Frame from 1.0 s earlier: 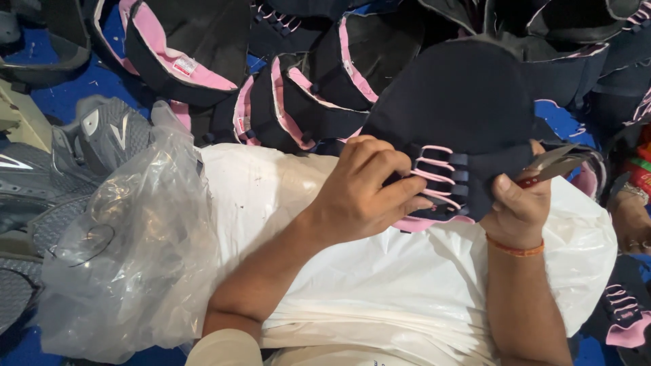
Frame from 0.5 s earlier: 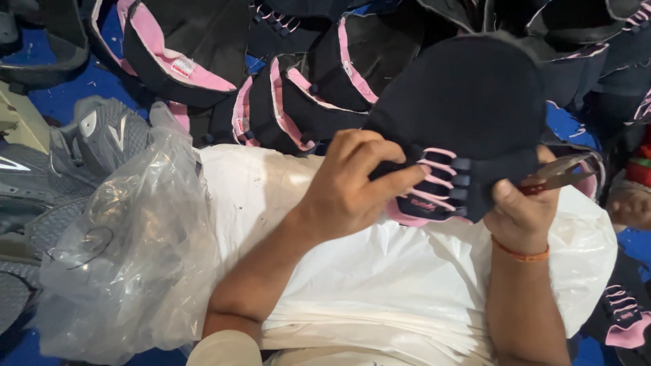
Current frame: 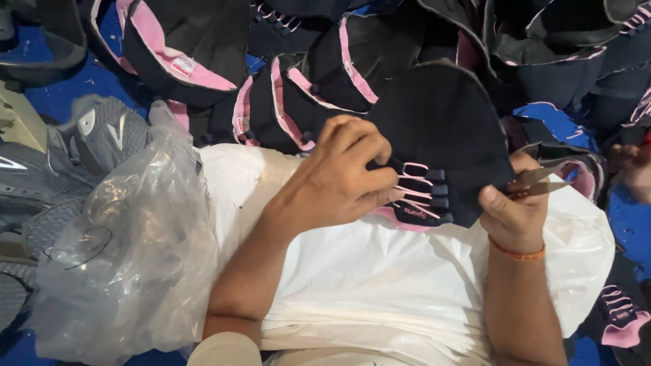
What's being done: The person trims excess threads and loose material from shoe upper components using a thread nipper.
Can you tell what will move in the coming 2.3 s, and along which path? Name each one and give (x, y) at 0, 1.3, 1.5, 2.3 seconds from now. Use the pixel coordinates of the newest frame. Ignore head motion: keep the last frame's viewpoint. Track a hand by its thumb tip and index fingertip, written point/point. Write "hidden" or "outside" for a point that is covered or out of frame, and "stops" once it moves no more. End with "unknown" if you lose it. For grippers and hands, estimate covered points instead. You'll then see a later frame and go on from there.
navy shoe upper with pink laces: (435, 147) (412, 166) (417, 159) (403, 155)
metal thread nipper: (537, 181) (499, 187) (518, 174) (470, 149)
left hand: (399, 198)/(383, 182) (378, 140)/(371, 139) (390, 150)/(380, 134) (386, 164)/(402, 147)
right hand: (489, 188)/(504, 181) (463, 198)/(472, 189) (474, 189)/(480, 178) (444, 154)/(447, 150)

